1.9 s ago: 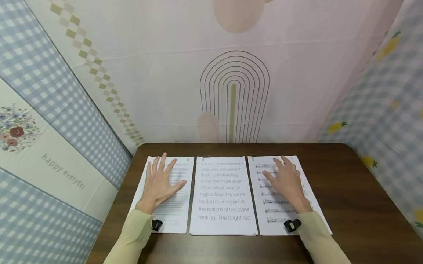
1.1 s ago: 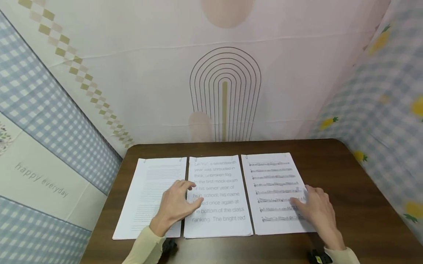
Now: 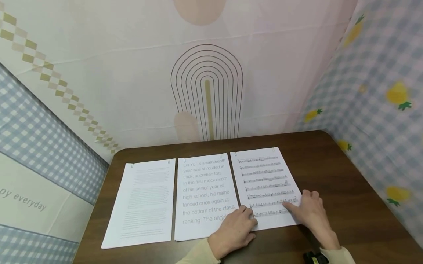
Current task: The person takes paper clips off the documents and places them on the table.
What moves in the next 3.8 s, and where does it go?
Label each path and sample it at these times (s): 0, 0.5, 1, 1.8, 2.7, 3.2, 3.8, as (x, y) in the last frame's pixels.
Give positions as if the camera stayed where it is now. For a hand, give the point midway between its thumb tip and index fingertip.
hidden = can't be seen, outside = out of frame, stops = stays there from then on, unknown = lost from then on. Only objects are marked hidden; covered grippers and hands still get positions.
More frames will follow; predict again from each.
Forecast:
sheet music stack: (266, 186) (266, 186) (266, 186) (266, 186) (270, 177) (256, 185) (232, 200)
yellow paper clip: (274, 150) (274, 150) (274, 150) (274, 150) (284, 135) (267, 136) (239, 146)
green paper clip: (235, 155) (235, 155) (235, 155) (235, 155) (241, 144) (222, 146) (193, 161)
left hand: (256, 231) (255, 231) (255, 231) (255, 231) (221, 194) (215, 189) (211, 196)
right hand: (296, 199) (296, 196) (295, 196) (297, 193) (297, 193) (285, 199) (263, 211)

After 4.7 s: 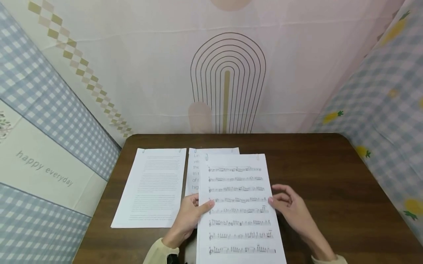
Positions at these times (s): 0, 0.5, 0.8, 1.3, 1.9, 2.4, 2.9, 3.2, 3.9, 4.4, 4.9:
sheet music stack: (237, 208) (241, 216) (241, 217) (241, 219) (245, 219) (246, 220) (244, 222) (241, 220) stops
yellow paper clip: (258, 157) (266, 167) hidden hidden hidden (274, 171) (285, 171) (296, 174) (302, 178) hidden hidden
green paper clip: (207, 157) (212, 163) (214, 165) (215, 166) (218, 167) (221, 168) (220, 169) (217, 168) stops
left hand: (217, 199) (221, 206) (221, 208) (222, 210) (225, 212) (226, 213) (224, 214) (222, 213) stops
right hand: (271, 192) (268, 166) (266, 167) (267, 170) (268, 171) (273, 170) (286, 169) (296, 172) (302, 177) stops

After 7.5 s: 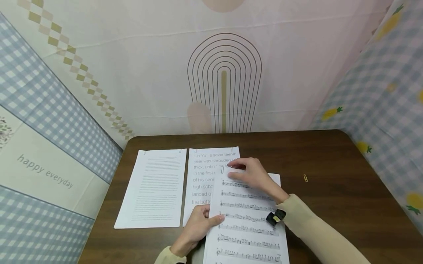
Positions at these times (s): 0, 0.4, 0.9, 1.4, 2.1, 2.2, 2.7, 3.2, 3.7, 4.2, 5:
sheet music stack: (247, 221) (249, 223) (249, 222) (251, 221) (254, 221) (254, 221) (255, 224) (254, 226) (253, 223) stops
green paper clip: (222, 170) (224, 172) (224, 172) (225, 173) (225, 173) (225, 173) (227, 170) (241, 162) (269, 161) (295, 165) (308, 176)
left hand: (228, 214) (229, 215) (229, 216) (232, 216) (233, 217) (234, 217) (234, 221) (233, 223) (232, 220) stops
right hand: (230, 170) (225, 172) (224, 172) (225, 173) (225, 174) (225, 174) (228, 170) (243, 163) (270, 162) (296, 164) (309, 174)

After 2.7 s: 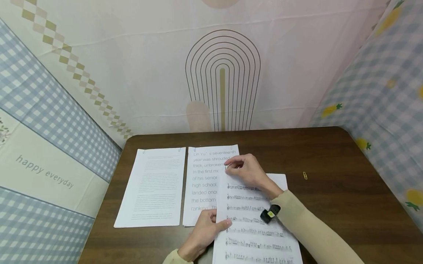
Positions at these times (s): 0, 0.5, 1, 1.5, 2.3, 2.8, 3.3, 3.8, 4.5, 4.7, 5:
sheet music stack: (255, 222) (253, 224) (252, 221) (252, 221) (250, 219) (250, 215) (252, 214) (252, 211) (259, 202) (260, 198) (262, 193)
green paper clip: (227, 168) (240, 160) (268, 159) (294, 162) (308, 173) stops
left hand: (234, 219) (233, 221) (231, 218) (231, 217) (230, 216) (230, 212) (231, 210) (231, 207) (237, 197) (238, 193) (241, 188)
right hand: (227, 168) (242, 161) (269, 160) (295, 162) (309, 171) (309, 172) (310, 173) (309, 171) (288, 195) (287, 200) (289, 200)

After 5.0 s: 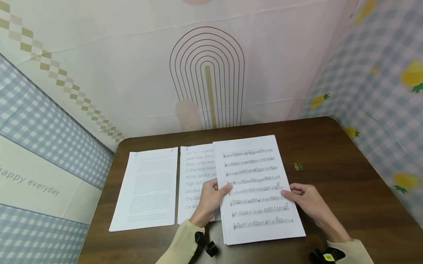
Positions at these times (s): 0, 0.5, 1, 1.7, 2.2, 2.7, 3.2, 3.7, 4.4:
sheet music stack: (254, 186) (265, 177) (270, 170) (269, 173) stops
left hand: (234, 184) (236, 185) (201, 185) (187, 188) (186, 191) (186, 191) (187, 192) (187, 192) (178, 183)
right hand: (281, 192) (290, 181) (294, 173) (295, 176) (297, 179) (301, 173) (301, 170) (287, 168) (259, 175)

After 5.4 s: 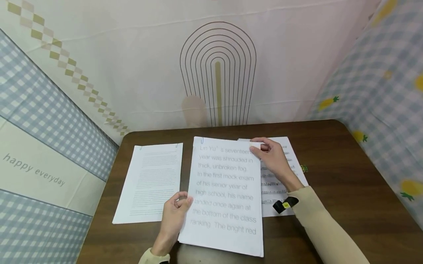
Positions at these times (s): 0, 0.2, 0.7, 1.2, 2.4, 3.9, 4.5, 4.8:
large-print text document: (224, 193) (227, 196) (231, 204) (231, 207) (233, 208) (227, 201) stops
yellow paper clip: hidden hidden hidden hidden (259, 157) (305, 161) (308, 165) (308, 166)
left hand: (194, 196) (197, 201) (207, 208) (207, 212) (209, 213) (203, 209) stops
right hand: (251, 145) (252, 147) (252, 153) (253, 158) (260, 157) (305, 160) (310, 164) (310, 165)

